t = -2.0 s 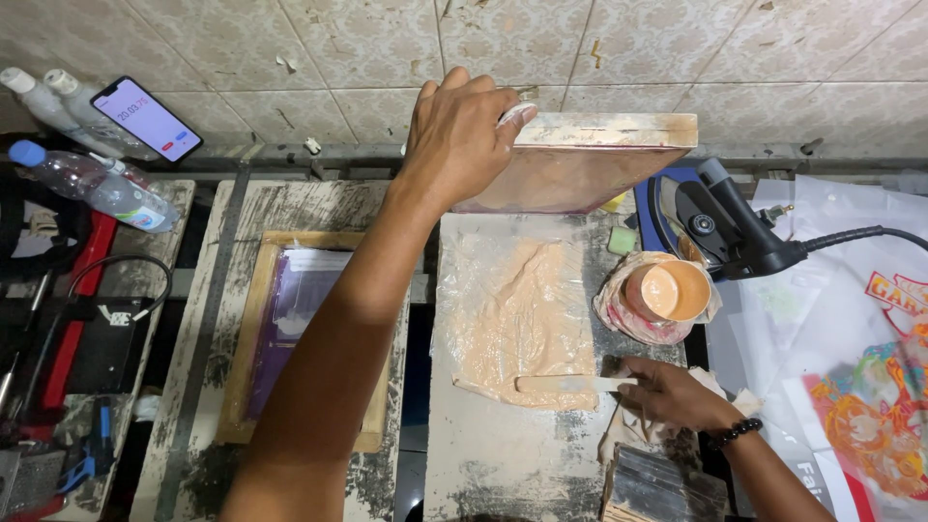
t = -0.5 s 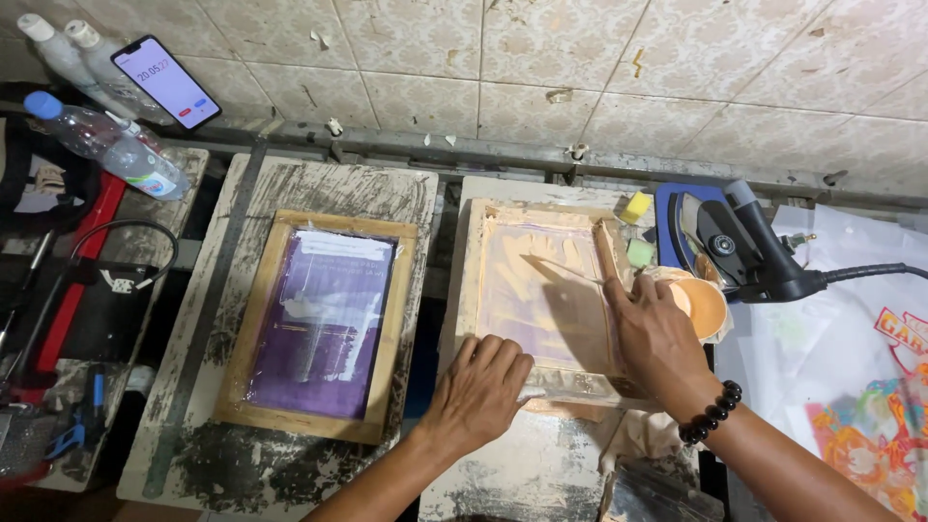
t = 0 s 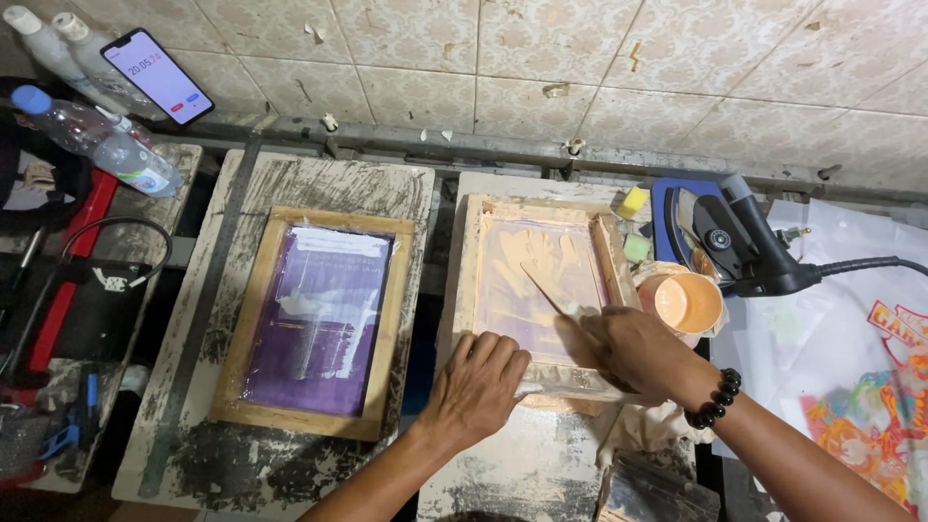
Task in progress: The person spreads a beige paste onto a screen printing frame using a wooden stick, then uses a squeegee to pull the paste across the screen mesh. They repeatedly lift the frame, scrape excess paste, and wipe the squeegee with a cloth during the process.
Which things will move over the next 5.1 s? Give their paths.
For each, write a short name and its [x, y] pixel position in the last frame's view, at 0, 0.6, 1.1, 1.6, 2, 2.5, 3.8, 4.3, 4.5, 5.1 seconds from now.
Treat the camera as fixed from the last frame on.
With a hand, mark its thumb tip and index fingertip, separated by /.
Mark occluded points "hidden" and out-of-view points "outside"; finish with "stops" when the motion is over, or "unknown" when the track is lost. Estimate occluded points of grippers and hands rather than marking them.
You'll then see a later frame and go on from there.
wooden screen frame with beige paste: [542, 297] [546, 300] [566, 267] [606, 192] [604, 179] stops
flat wooden stick: [561, 307] [601, 319] [817, 316] [580, 335] [582, 297] [589, 294] [537, 287] [586, 314] [581, 301] [548, 326]
left hand: [513, 373]/[518, 364] [511, 372]/[514, 362] [529, 307]/[527, 288] [571, 157]/[537, 164] [571, 135]/[530, 149] stops
right hand: [578, 335]/[608, 361] [669, 328]/[650, 318] [868, 380]/[854, 402] [618, 375]/[614, 364] [603, 340]/[607, 336] [620, 340]/[620, 333] [568, 318]/[557, 292] [612, 363]/[613, 339] [610, 349]/[611, 329] [586, 360]/[577, 339]

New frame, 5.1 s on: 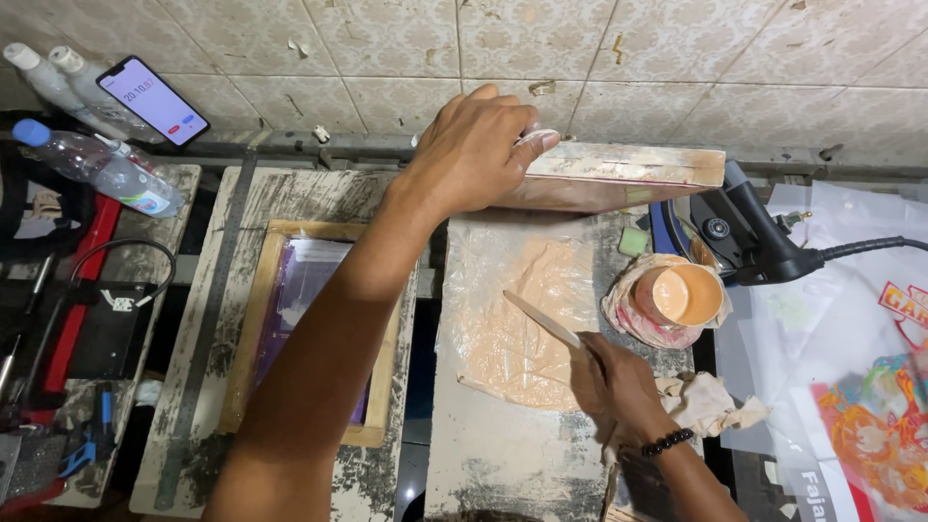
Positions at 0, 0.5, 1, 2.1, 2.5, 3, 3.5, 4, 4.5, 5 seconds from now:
flat wooden stick: [551, 323] [549, 333] [552, 335] [579, 329] [587, 334] [589, 360] [585, 358] [594, 337] [596, 334] [588, 372]
right hand: [590, 356]/[581, 334] [604, 352]/[582, 335] [605, 350]/[589, 335] [623, 344]/[614, 335] [631, 349]/[623, 337] [639, 366]/[632, 372] [630, 369]/[628, 372] [640, 354]/[635, 358] [643, 349]/[634, 339] [639, 383]/[637, 380]

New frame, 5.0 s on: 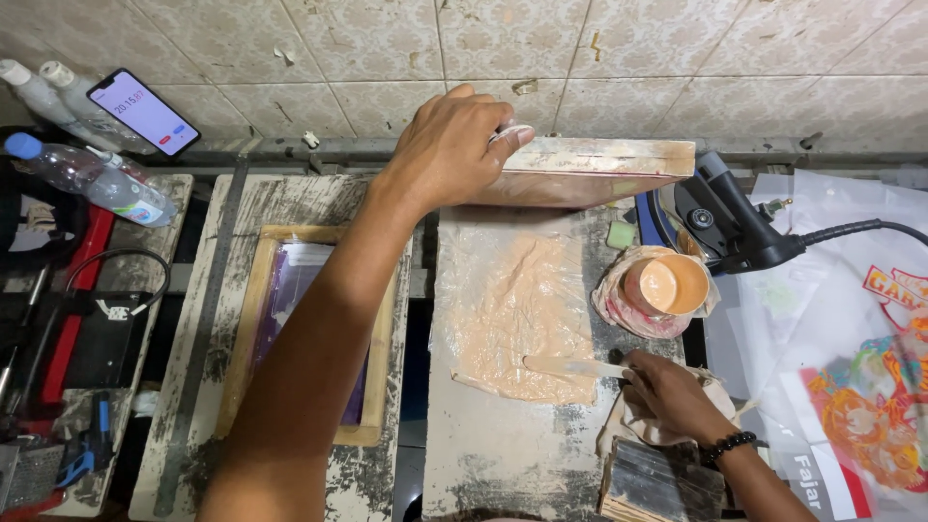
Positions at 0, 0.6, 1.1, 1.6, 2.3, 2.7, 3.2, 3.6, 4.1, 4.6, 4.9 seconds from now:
wooden screen frame with beige paste: [566, 173] [566, 174] [568, 171] [569, 173] [544, 251] [537, 265] [561, 211] [559, 217] [543, 265] [530, 292] [529, 302]
flat wooden stick: [580, 367] [580, 352] [578, 379] [597, 375] [740, 291] [715, 265] [743, 223] [753, 221] [732, 231] [695, 253] [692, 258]
left hand: [528, 133]/[492, 146] [529, 135]/[494, 147] [529, 133]/[496, 144] [530, 134]/[498, 144] [524, 272]/[502, 259] [520, 310]/[500, 296] [526, 192]/[496, 198] [525, 199]/[493, 206] [518, 290]/[497, 281] [494, 365]/[490, 341] [497, 392]/[492, 364]
right hand: [630, 375]/[628, 373] [628, 368]/[623, 375] [622, 381]/[623, 388] [645, 378]/[645, 386] [815, 320]/[793, 330] [783, 303]/[771, 315] [806, 277]/[800, 285] [813, 278]/[798, 283] [794, 281]/[786, 287] [755, 296]/[752, 307] [752, 302]/[753, 317]

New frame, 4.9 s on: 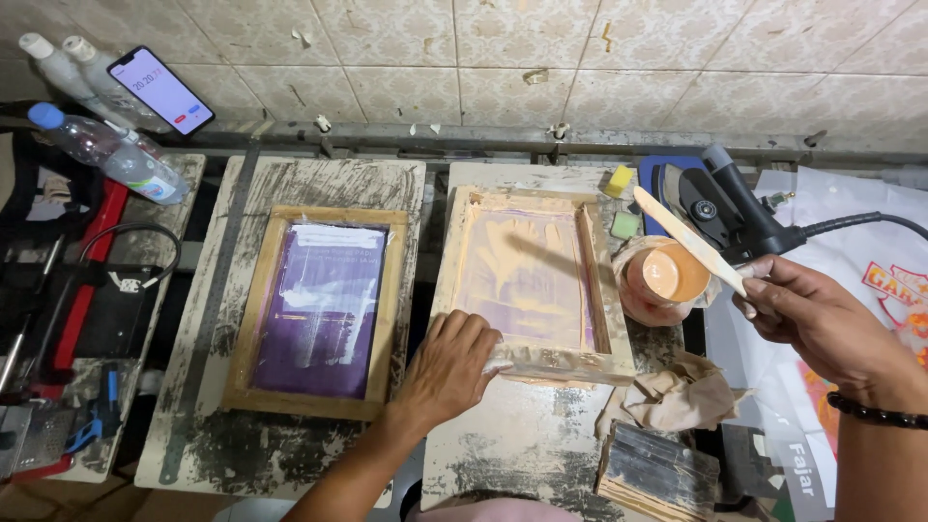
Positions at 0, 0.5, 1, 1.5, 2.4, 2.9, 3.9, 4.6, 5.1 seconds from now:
wooden screen frame with beige paste: [531, 281] [526, 294] stops
flat wooden stick: [692, 241] [666, 260] [604, 300] [571, 323] [514, 333] [502, 331] [500, 316] [504, 315] [504, 299]
metal-handled squeegee: [657, 467] [657, 467] [657, 467] [657, 467] [657, 467] [652, 472] [621, 378] [599, 306] [508, 322]
left hand: [497, 369]/[493, 340] [501, 396]/[494, 373] [492, 394]/[494, 384] [515, 409]/[507, 367] [518, 368]/[520, 381] [500, 363]/[500, 369] [491, 360]/[498, 348] [482, 361]/[482, 363] [479, 360]/[482, 360]
right hand: [749, 283]/[750, 299] [719, 298]/[720, 310] [652, 329]/[652, 338] [607, 368]/[595, 366] [612, 434]/[619, 442] [674, 490]/[673, 445] [651, 404]/[664, 331] [622, 329]/[629, 297] [540, 365]/[536, 331]

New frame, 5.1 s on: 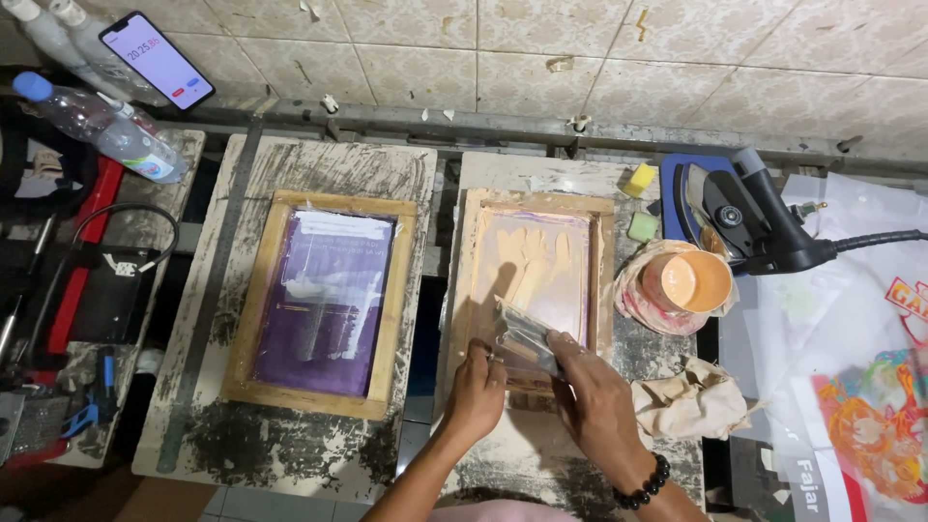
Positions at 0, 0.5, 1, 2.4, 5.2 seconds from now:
flat wooden stick: [519, 302] [523, 297] [506, 319] [502, 311] [591, 301]
metal-handled squeegee: [531, 338] [544, 333] [663, 348] [539, 395] [537, 365]
left hand: [491, 364]/[494, 365] [496, 358]/[494, 365] [486, 360]/[486, 347] [479, 354]/[483, 352] unknown
right hand: [554, 374]/[552, 340] [566, 369]/[571, 336] [678, 362]/[685, 350] [538, 425]/[527, 396] [617, 345]/[616, 352]

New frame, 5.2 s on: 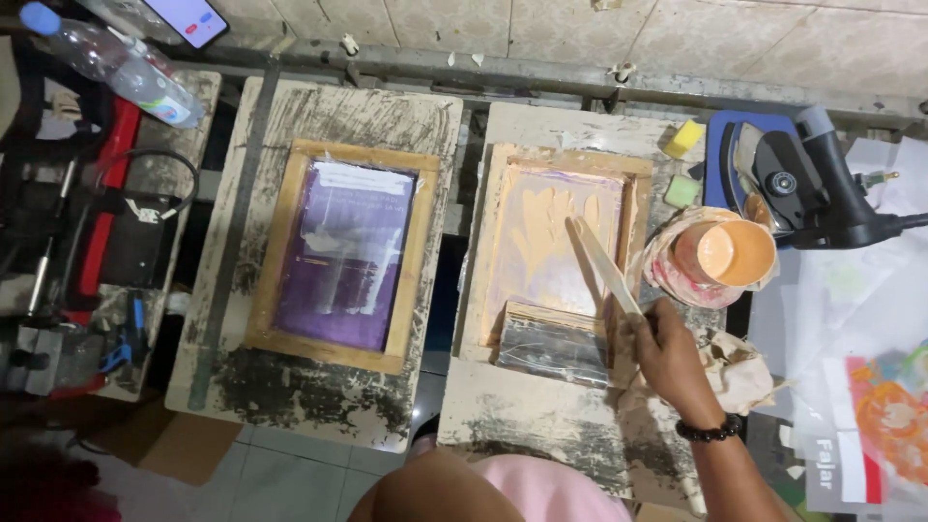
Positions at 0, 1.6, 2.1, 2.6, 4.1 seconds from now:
flat wooden stick: [609, 271] [587, 268] [592, 264] [591, 265] [570, 297]
right hand: [632, 318]/[630, 325] [607, 311]/[603, 305] [616, 312]/[606, 310] [626, 314]/[620, 312] [611, 344]/[598, 324]

